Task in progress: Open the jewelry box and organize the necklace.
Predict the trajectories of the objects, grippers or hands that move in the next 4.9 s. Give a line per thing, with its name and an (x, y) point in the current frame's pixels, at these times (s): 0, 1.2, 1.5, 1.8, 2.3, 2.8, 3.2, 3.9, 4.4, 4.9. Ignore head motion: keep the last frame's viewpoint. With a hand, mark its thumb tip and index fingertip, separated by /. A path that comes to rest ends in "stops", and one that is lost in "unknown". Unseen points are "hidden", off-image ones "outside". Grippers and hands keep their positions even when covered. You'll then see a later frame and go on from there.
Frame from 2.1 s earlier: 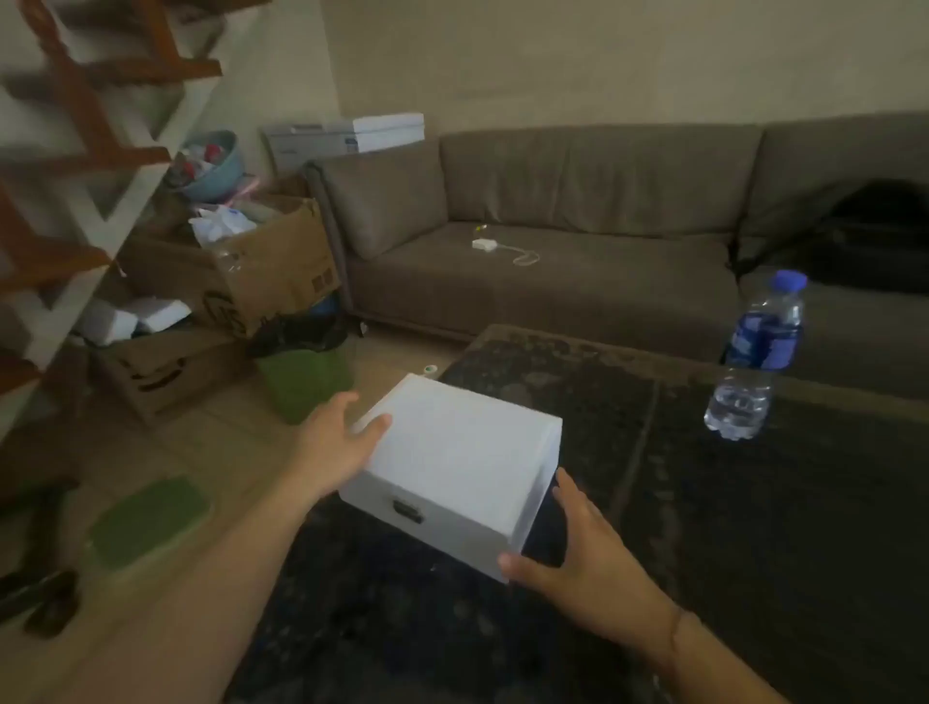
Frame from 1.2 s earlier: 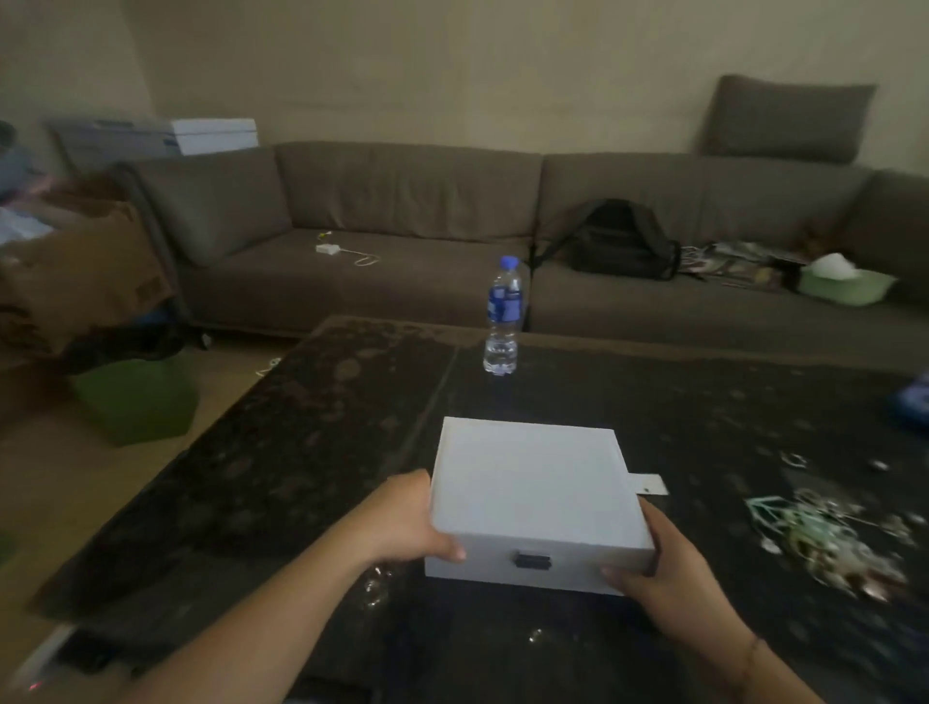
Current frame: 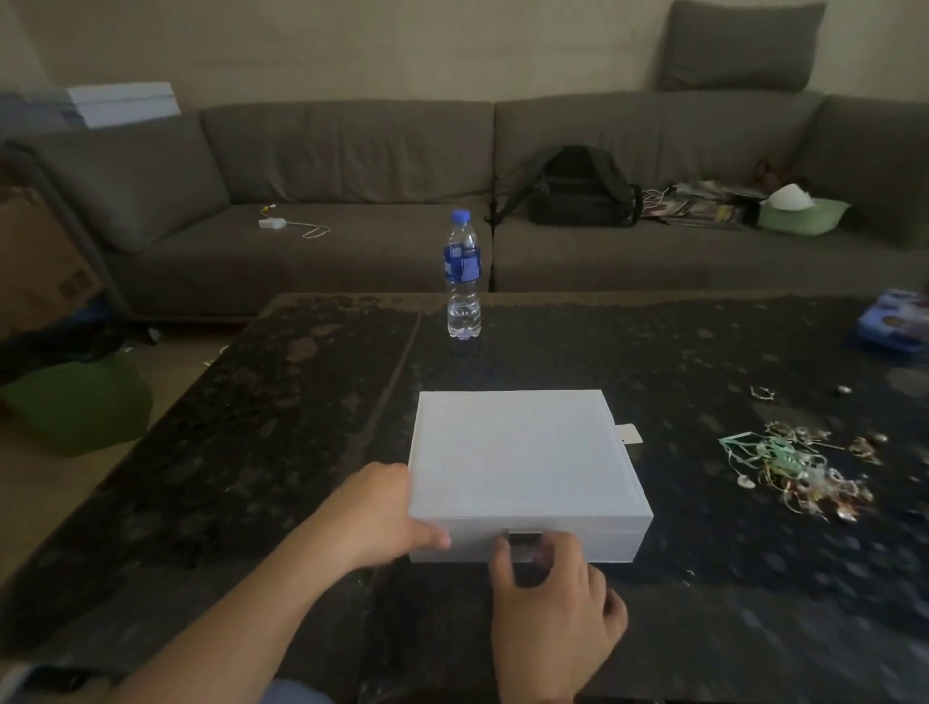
white jewelry box: (523, 472) (509, 422) stops
tangled bunch of necklaces: hidden (520, 462) (517, 467) (545, 457) (750, 493) (725, 538) (736, 541) (743, 551) (744, 558) (760, 565)
left hand: (449, 536)/(435, 488) (450, 343)/(432, 324) (437, 396)/(396, 376) (548, 539)/(519, 503) (678, 522)/(658, 483) (633, 495)/(635, 498) (733, 563)/(738, 536) (741, 572)/(738, 581) (719, 532)/(724, 479) (711, 520)/(735, 492)
right hand: (493, 538)/(527, 551) (495, 473)/(506, 429) (500, 462)/(499, 439) (537, 435)/(536, 442) (738, 480)/(744, 506) (697, 502)/(704, 509) (754, 549)/(748, 507) (783, 520)/(791, 535) (814, 592)/(821, 585) (761, 533)/(741, 509)

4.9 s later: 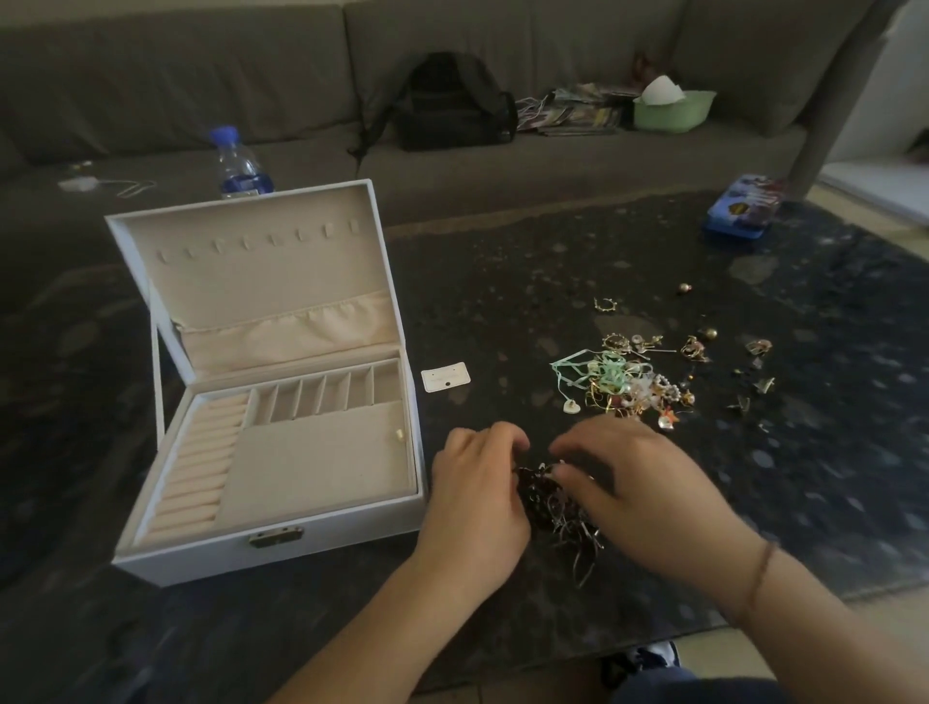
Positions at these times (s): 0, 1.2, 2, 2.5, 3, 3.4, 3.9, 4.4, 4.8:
tangled bunch of necklaces: (557, 505) (591, 494) (555, 493) (579, 498) (556, 489) (539, 482) (540, 482) (563, 477) (559, 466)
left hand: (511, 464)/(533, 427) (579, 472)/(579, 456) (543, 455)/(562, 433) (546, 442)/(547, 435) (520, 442)/(526, 456) (493, 403)/(508, 417) (491, 389)/(508, 405) (568, 447)/(567, 463) (537, 444)/(542, 438)
right hand: (550, 471)/(538, 446) (594, 440)/(587, 445) (562, 492)/(554, 462) (617, 453)/(607, 440) (577, 485)/(577, 481) (635, 449)/(622, 431) (553, 459)/(544, 445) (575, 443)/(574, 447) (583, 442)/(587, 443)

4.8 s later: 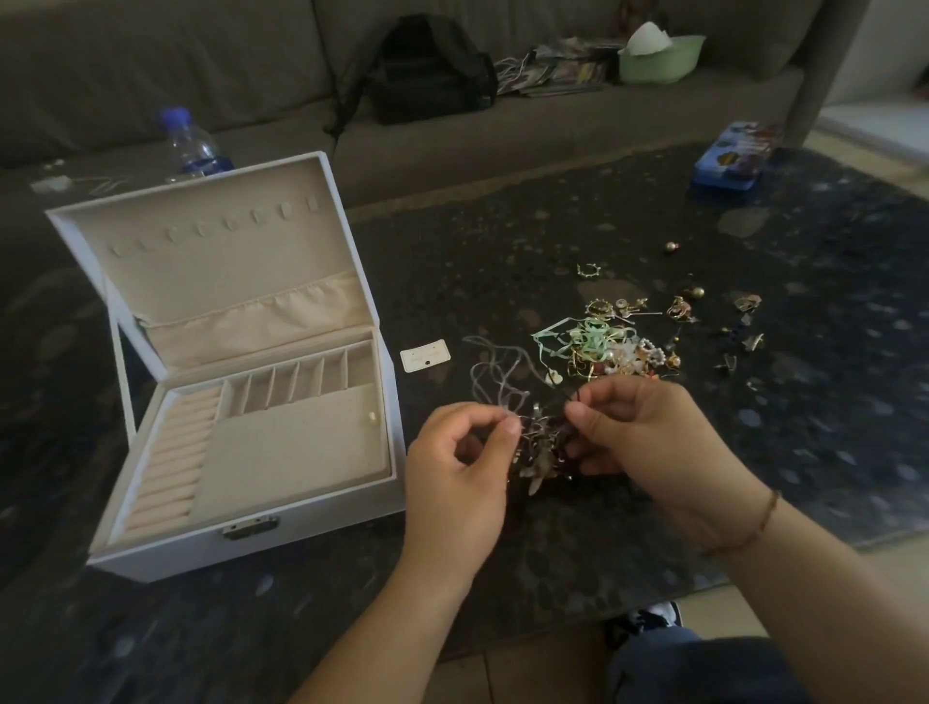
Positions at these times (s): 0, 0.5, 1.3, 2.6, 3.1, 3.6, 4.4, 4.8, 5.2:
tangled bunch of necklaces: (534, 438) (515, 458) (523, 454) (521, 508) (547, 514) (559, 495) (552, 488) (563, 494) (552, 485)
left hand: (511, 417)/(516, 411) (502, 407)/(513, 397) (506, 405)/(517, 410) (506, 509)/(518, 485) (551, 489)/(550, 502) (547, 480)/(561, 483) (539, 462)/(562, 457) (554, 469)/(555, 476) (525, 397)/(533, 412)
right hand: (560, 412)/(564, 413) (512, 445)/(503, 425) (701, 331)/(700, 343) (582, 522)/(572, 519) (594, 499)/(591, 506) (637, 449)/(624, 456) (570, 460)/(564, 446) (583, 458)/(567, 452) (570, 480)/(545, 433)

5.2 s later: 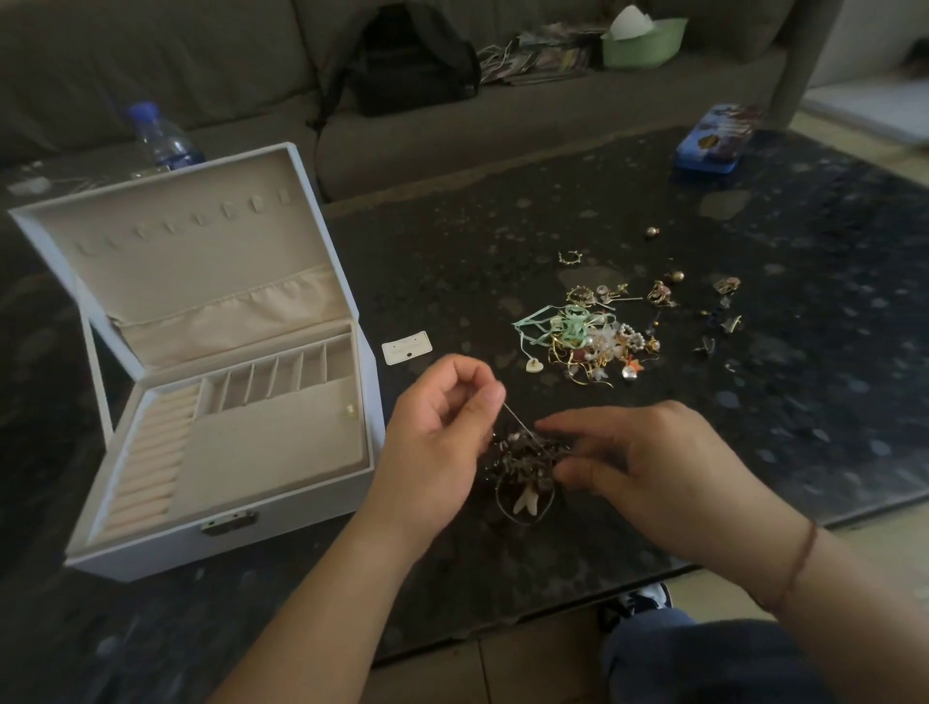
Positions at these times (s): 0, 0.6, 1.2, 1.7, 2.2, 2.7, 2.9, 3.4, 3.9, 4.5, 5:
tangled bunch of necklaces: (525, 470) (531, 445) (536, 451) (564, 450) (531, 455) (516, 485) (516, 474) (525, 478) (520, 478) (504, 470) (493, 464)
left hand: (498, 384)/(505, 398) (542, 359)/(542, 378) (487, 401)/(482, 390) (583, 451)/(586, 434) (529, 403)/(552, 420) (517, 416)/(535, 438) (508, 402)/(526, 422) (523, 407)/(532, 426) (527, 412)/(533, 425) (510, 398)/(513, 417) (495, 394)/(499, 411)
right hand: (545, 465)/(520, 419) (551, 407)/(538, 405) (652, 345)/(629, 352) (707, 313)/(687, 317) (620, 389)/(607, 396) (601, 405)/(597, 393) (548, 432)/(562, 449) (538, 436)/(545, 466) (543, 432)/(539, 475) (533, 470)/(537, 463) (545, 433)/(533, 424)

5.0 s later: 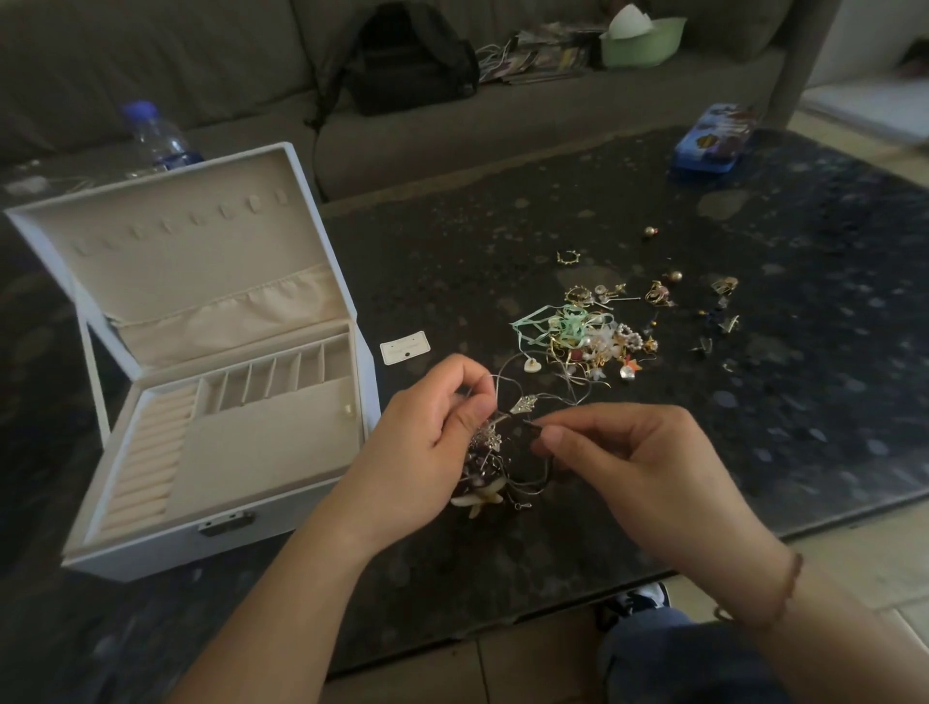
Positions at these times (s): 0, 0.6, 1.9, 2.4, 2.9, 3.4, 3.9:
tangled bunch of necklaces: (491, 464) (491, 475) (517, 428) (568, 454) (558, 488) (568, 493) (562, 495)
left hand: (493, 394)/(496, 411) (499, 419)/(504, 443) (463, 382)/(467, 343) (559, 463)/(558, 447) (561, 471)/(545, 472) (590, 506)/(570, 481) (578, 509)/(571, 476)
right hand: (542, 434)/(530, 425) (564, 403)/(565, 431) (708, 326)/(681, 357) (738, 319)/(729, 352) (666, 401)/(664, 413) (602, 496)/(614, 501) (593, 486)/(591, 482)

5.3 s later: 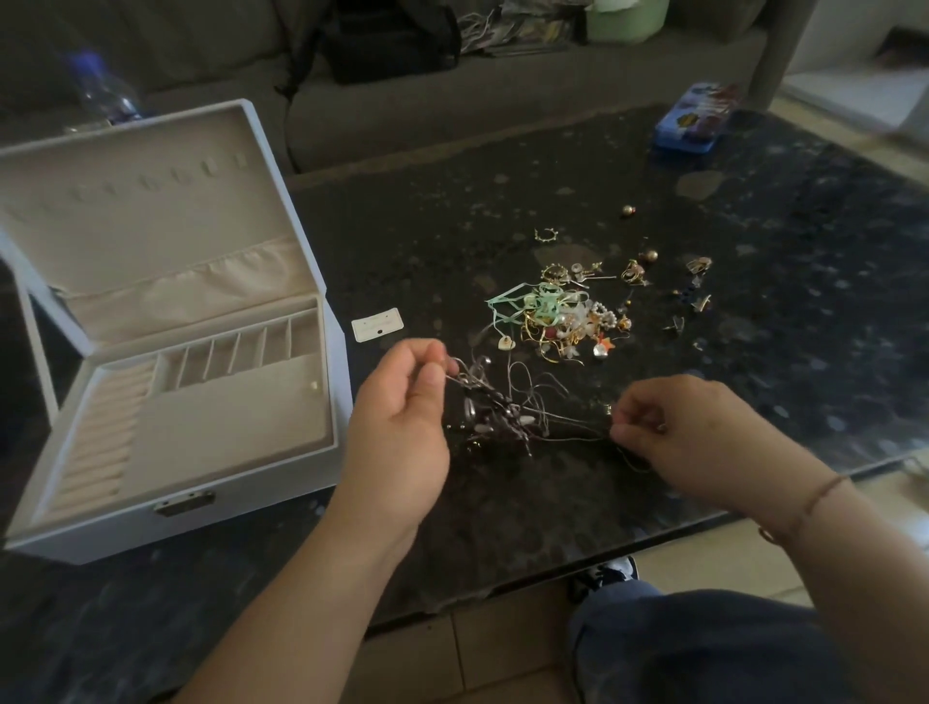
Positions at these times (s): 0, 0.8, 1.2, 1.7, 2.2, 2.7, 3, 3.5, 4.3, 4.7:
tangled bunch of necklaces: (496, 412) (484, 441) (469, 445) (469, 462) (476, 467) (472, 458) (469, 460) (464, 466) (505, 431) (490, 440)
thin silver chain necklace: hidden hidden (532, 361) (598, 403) hidden hidden hidden (580, 446) (572, 284) (603, 351)
left hand: (434, 361)/(465, 366) (467, 362)/(490, 382) (427, 369)/(447, 383) (468, 415)/(476, 387) (474, 437)/(477, 395) (454, 423)/(465, 381) (435, 430)/(446, 376) (385, 437)/(441, 406) (504, 424)/(508, 443) (502, 380)/(529, 381)
right hand: (606, 426)/(614, 436) (476, 397)/(469, 396) (694, 309)/(676, 360) (695, 252)/(693, 305) (481, 439)/(481, 402) (477, 441)/(487, 426) (472, 451)/(492, 400) (594, 394)/(672, 392) (720, 16)/(657, 158) (644, 156)/(640, 238)

